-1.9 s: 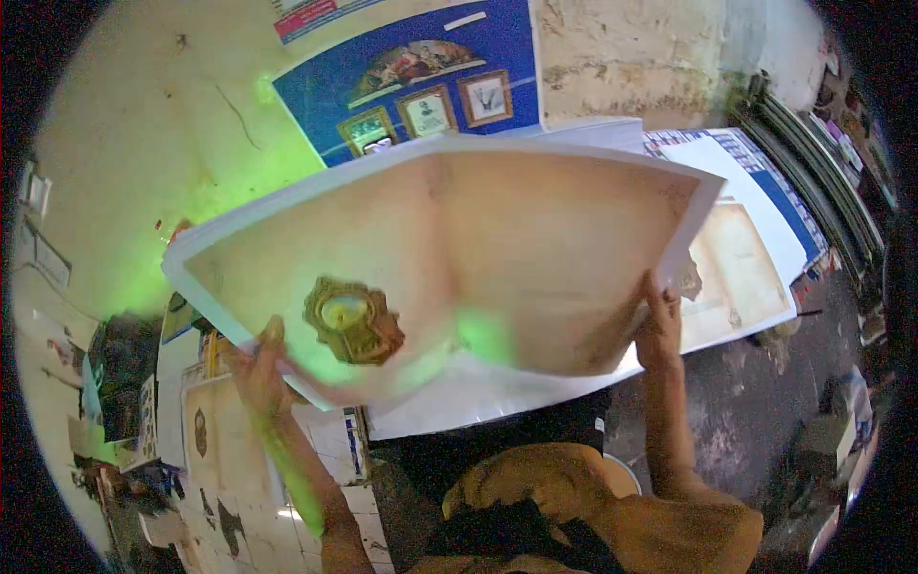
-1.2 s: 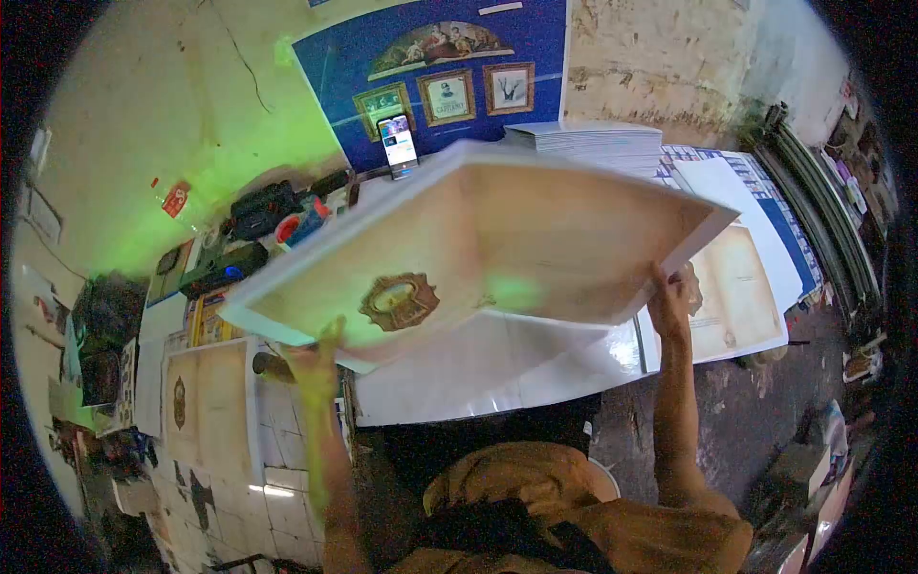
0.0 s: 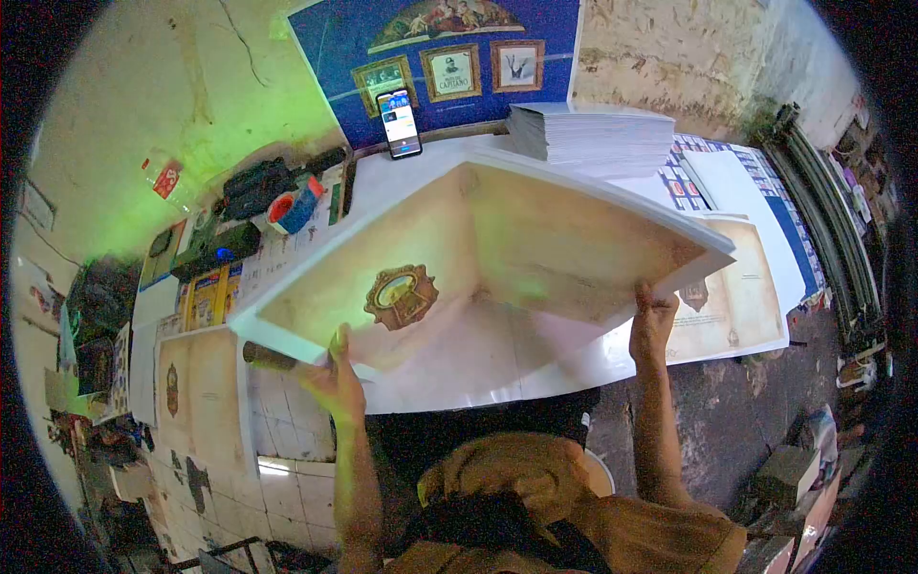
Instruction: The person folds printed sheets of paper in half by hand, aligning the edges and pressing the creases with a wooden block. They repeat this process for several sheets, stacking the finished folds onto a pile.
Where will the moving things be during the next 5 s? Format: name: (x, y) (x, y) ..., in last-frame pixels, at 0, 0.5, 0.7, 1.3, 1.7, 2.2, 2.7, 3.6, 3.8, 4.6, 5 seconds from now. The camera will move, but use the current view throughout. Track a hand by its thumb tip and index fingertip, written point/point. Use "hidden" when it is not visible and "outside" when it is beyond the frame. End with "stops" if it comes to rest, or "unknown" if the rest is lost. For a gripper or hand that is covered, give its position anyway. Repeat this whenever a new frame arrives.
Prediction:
bunch of printed paper sheets: (476, 244) (475, 306) (491, 295) (505, 347) (503, 334) (486, 344) (493, 353) (450, 264) (462, 274) (496, 286) (486, 279)
left hand: (337, 333)/(325, 327) (328, 330)/(317, 334) (347, 234)/(335, 231) (446, 254)/(428, 245) (435, 226)/(421, 206) (419, 399)/(407, 358) (406, 377)/(406, 360) (411, 344)/(392, 351) (413, 335)/(395, 342) (403, 349)/(386, 357) (407, 329)/(393, 335)
right hand: (636, 282)/(646, 286) (644, 234)/(640, 235) (651, 329)/(634, 319) (612, 391)/(588, 390) (597, 395)/(578, 396) (577, 406)/(557, 410) (608, 388)/(619, 355) (542, 299)/(557, 259) (538, 297)/(558, 247) (554, 331)/(583, 286) (523, 347)/(525, 303)

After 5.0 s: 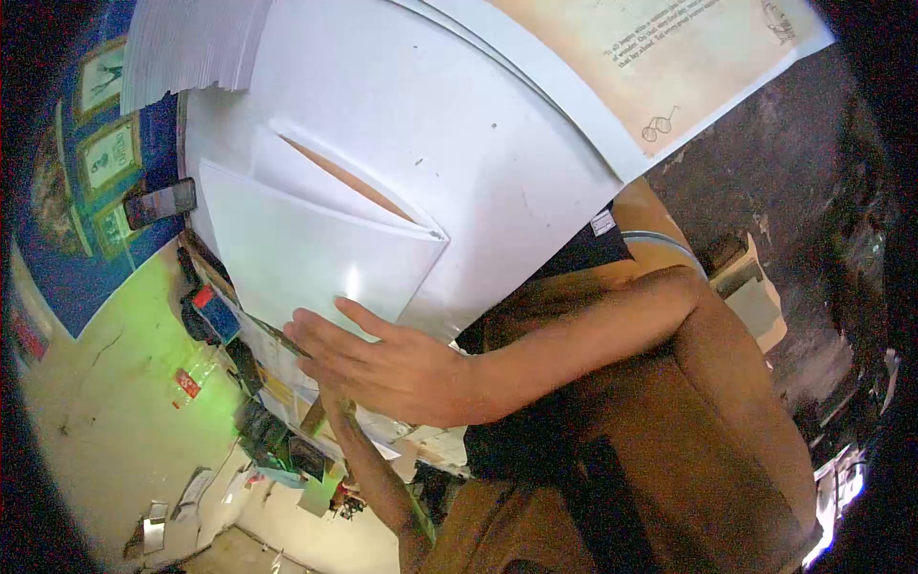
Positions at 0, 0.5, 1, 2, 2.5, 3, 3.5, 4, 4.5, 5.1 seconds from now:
bunch of printed paper sheets: (316, 244) (320, 235) (278, 235) (318, 222) (324, 249) (316, 249) (332, 247) (328, 212) (319, 230) (314, 205)
left hand: (337, 325)/(337, 337) (343, 344)/(344, 356) (350, 352)/(351, 363) (342, 348)/(340, 349) (352, 349)/(344, 366) (351, 351)/(344, 369) (350, 347)/(345, 366) (349, 350)/(346, 364) (315, 324)/(279, 329) (339, 261)/(287, 266)
right hand: (360, 392)/(311, 359) (338, 348)/(291, 312) (358, 324)/(304, 227) (343, 314)/(301, 269) (448, 230)/(401, 171) (409, 247)/(424, 206) (395, 227)/(382, 188) (343, 266)/(307, 227) (350, 259)/(318, 225) (315, 266)/(304, 212)

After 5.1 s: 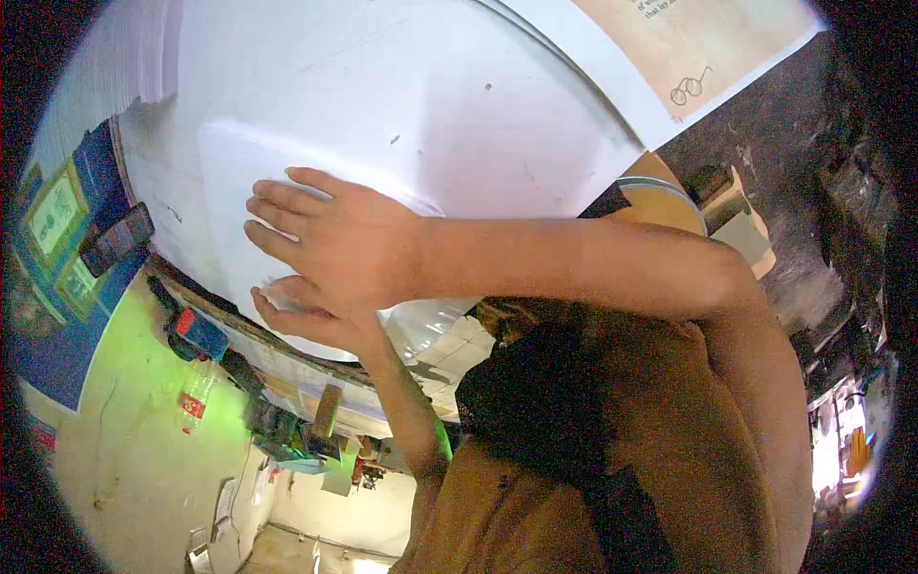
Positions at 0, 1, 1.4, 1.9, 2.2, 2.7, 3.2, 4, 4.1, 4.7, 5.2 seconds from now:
bunch of printed paper sheets: (273, 215) (313, 222) (310, 235) (286, 247) (299, 257) (308, 275) (439, 430) (198, 498) (198, 481) (194, 534) (383, 366)
left hand: (315, 271)/(259, 289) (289, 275)/(262, 273) (287, 275)/(260, 277) (238, 294)/(205, 304) (194, 269)/(187, 264) (219, 295)/(203, 290) (265, 485)/(237, 427) (196, 461)/(203, 444) (230, 475)/(229, 458) (248, 565)/(242, 557) (512, 426)/(488, 412)
right hand: (289, 291)/(261, 230) (489, 558)/outside outside (430, 403)/(420, 369) (440, 338)/(430, 269) (424, 354)/(418, 286) (543, 492)/(532, 423) unknown

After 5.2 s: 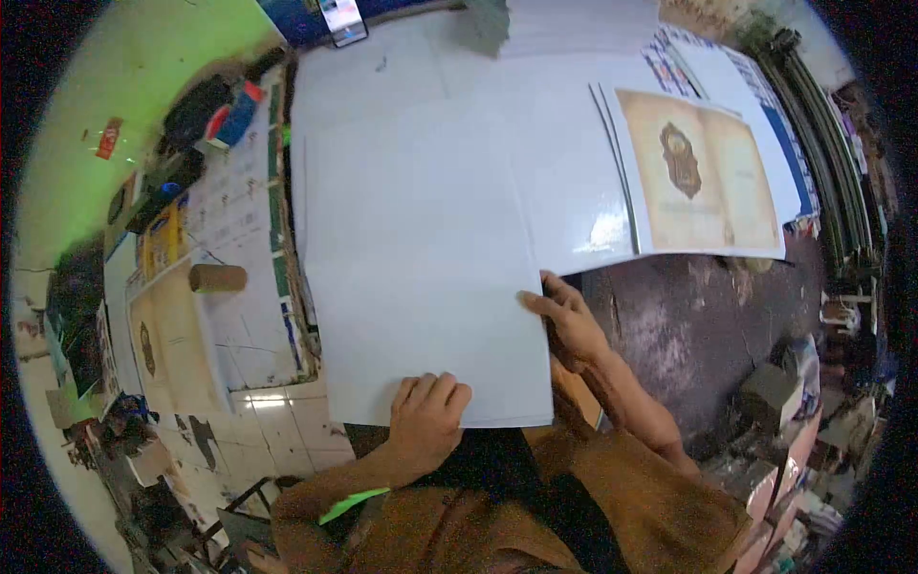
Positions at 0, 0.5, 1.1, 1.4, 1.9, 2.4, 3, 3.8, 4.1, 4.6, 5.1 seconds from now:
bunch of printed paper sheets: (423, 258) (443, 254) (527, 196) (474, 171) (456, 185) (401, 135) (418, 221) (423, 213) (435, 210) (448, 224) (445, 223)
left hand: (448, 420)/(452, 376) (354, 339)/(338, 325) (262, 392)/(270, 350) (227, 273)/(217, 226) (248, 245)/(227, 219) (289, 346)/(287, 332) (401, 353)/(420, 352) (349, 373)/(353, 363) (363, 375)/(358, 364) (386, 390)/(365, 358) (357, 341)/(374, 345)
right hand: (527, 292)/(518, 282) (544, 273)/(550, 261) (541, 17)/(526, 10) (659, 47)/(637, 42) (633, 107)/(633, 102) outside (302, 133)/(298, 59) (422, 214)/(422, 188) (580, 321)/(594, 301) (578, 350)/(585, 310) (566, 292)/(564, 301)

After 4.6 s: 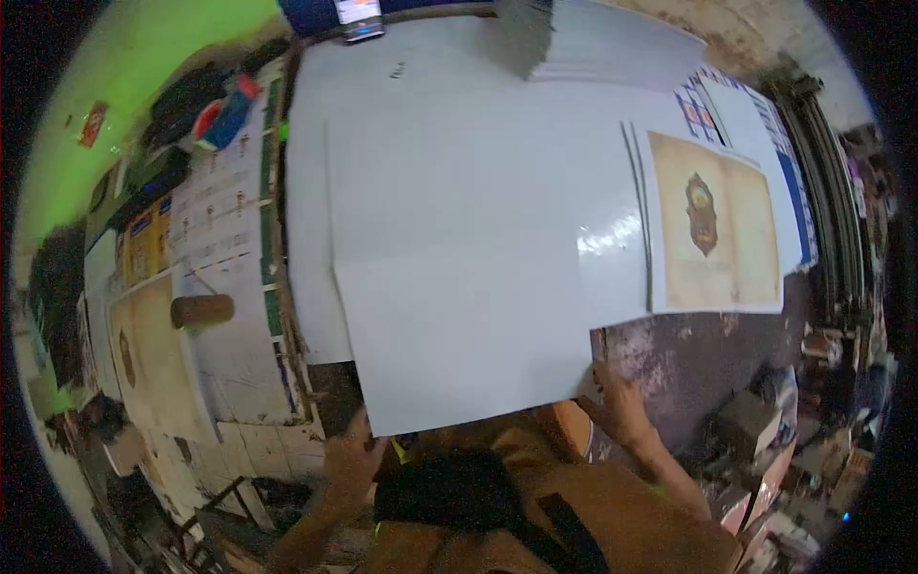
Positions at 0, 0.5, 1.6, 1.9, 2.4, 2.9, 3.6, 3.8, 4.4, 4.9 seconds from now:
bunch of printed paper sheets: (462, 265) (458, 264) (471, 297) (463, 287) (459, 292) (462, 296) (447, 186) (451, 184) (450, 192) (433, 196)
left hand: (388, 437)/(366, 403) (358, 386)/(374, 386) (377, 428)/(384, 428) (338, 386)/(314, 346) (348, 334)/(354, 290) (349, 310)/(356, 286) (370, 263)/(353, 266) (369, 275)/(350, 270) (373, 244)/(342, 260) (370, 249)/(340, 264)
right hand: (582, 403)/(593, 365) (578, 348)/(572, 351) (585, 276)/(570, 254) (581, 281)/(565, 257) (579, 284)/(563, 257) (575, 267)/(571, 243) (550, 221)/(567, 194) (561, 239)/(571, 228) (546, 212)/(584, 132) (429, 209)/(436, 139)

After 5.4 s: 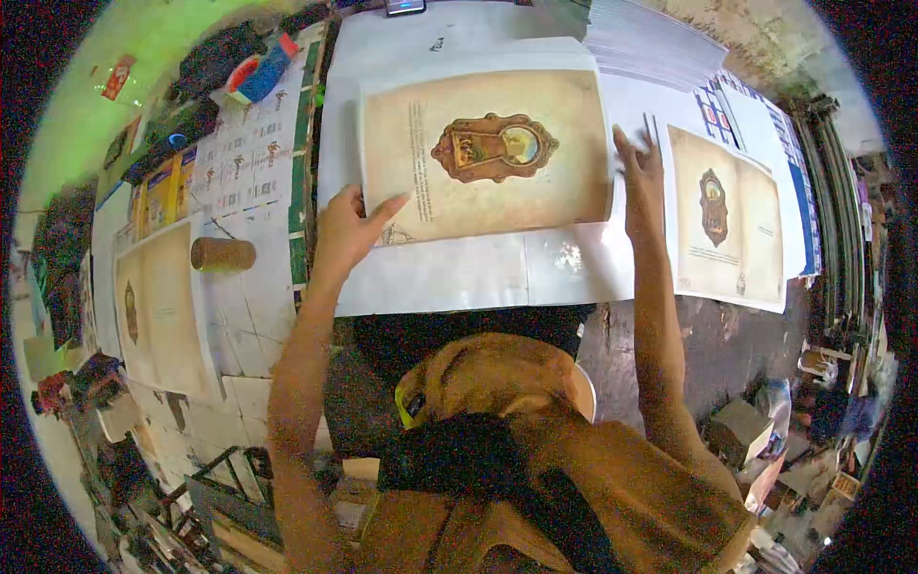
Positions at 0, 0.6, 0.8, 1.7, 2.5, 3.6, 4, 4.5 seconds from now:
bunch of printed paper sheets: (485, 155) (540, 154) (566, 162) (522, 220) (515, 89) (514, 111) (476, 181) (463, 199)
left hand: (400, 198)/(376, 198) (524, 115)/(458, 1) (494, 205)/(449, 158) (264, 203)/(253, 160) (288, 245)/(264, 240) (295, 284)/(292, 273) (445, 363)/(452, 351) (451, 341)/(464, 337)
right hand: (604, 138)/(628, 129) (614, 197)/(617, 180) (645, 221)/(681, 179) (703, 173)/(700, 158) (687, 184)/(694, 178) (753, 105)/(740, 113) outside (513, 128)/(526, 101)

